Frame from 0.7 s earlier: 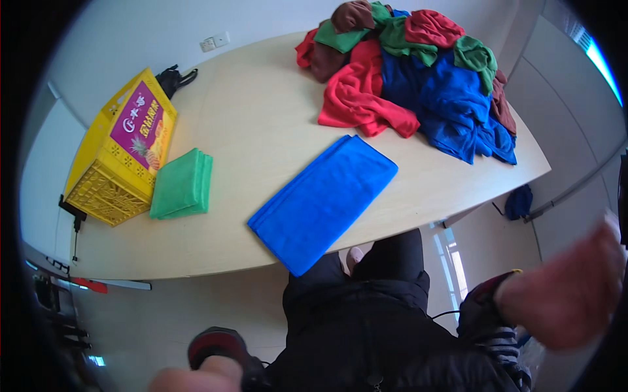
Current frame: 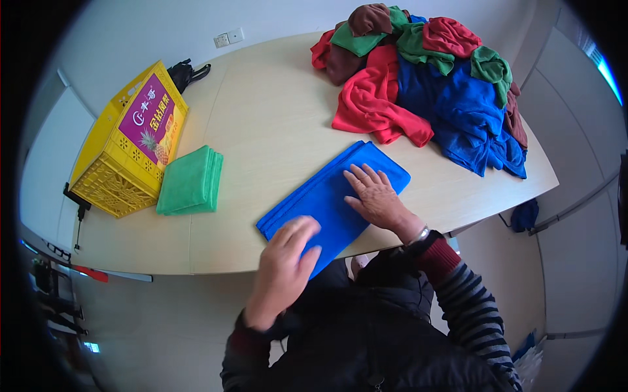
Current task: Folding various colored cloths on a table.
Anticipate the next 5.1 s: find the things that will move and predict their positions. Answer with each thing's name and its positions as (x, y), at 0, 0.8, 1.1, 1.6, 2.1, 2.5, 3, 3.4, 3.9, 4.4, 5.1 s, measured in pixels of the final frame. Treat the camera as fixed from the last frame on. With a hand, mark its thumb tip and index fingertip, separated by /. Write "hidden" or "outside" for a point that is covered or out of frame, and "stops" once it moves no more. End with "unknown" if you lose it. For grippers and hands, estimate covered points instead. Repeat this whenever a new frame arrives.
folded blue cloth: (332, 206) (326, 209) (324, 211) (325, 210) (325, 210) (331, 209) (324, 214) (315, 219) (335, 206) (343, 206) (336, 216)
left hand: (319, 266)/(314, 241) (294, 236)/(293, 209) (339, 229)/(337, 203) (294, 214)/(283, 188) (267, 214)/(249, 195) (268, 217)/(265, 208) (253, 226)/(256, 212) (252, 232)/(231, 196) (306, 193)/(289, 151) (360, 195)/(353, 166) (295, 222)/(286, 200)
right hand: (348, 196)/(348, 173) (371, 219)/(382, 191) (351, 228)/(357, 197) (354, 218)/(362, 189) (358, 215)/(368, 187) (326, 223)/(331, 193) (323, 225)/(324, 197) (311, 214)/(311, 189) (316, 228)/(308, 204) (334, 278)/(325, 250) (353, 264)/(353, 236)

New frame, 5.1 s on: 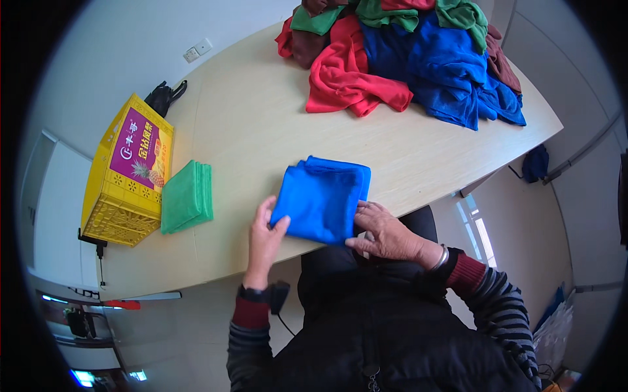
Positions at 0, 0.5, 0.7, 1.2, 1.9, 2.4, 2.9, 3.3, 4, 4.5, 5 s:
left hand: (285, 216)/(273, 196) (293, 193)/(289, 175) (294, 188)/(289, 179) (295, 200)/(288, 184) (318, 220)/(312, 194) (330, 208)/(316, 179) (311, 216)/(293, 194) (317, 207)/(304, 183) (302, 214)/(288, 191) (328, 244)/(320, 213) (328, 244)/(328, 221)
right hand: (347, 247)/(342, 218) (344, 189)/(358, 193) (349, 186)/(360, 190) (355, 191)/(365, 170) (321, 231)/(326, 194) (326, 208)/(326, 173) (313, 196)/(305, 168) (314, 205)/(314, 177) (348, 193)/(346, 164) (335, 246)/(326, 210) (342, 246)/(332, 210)

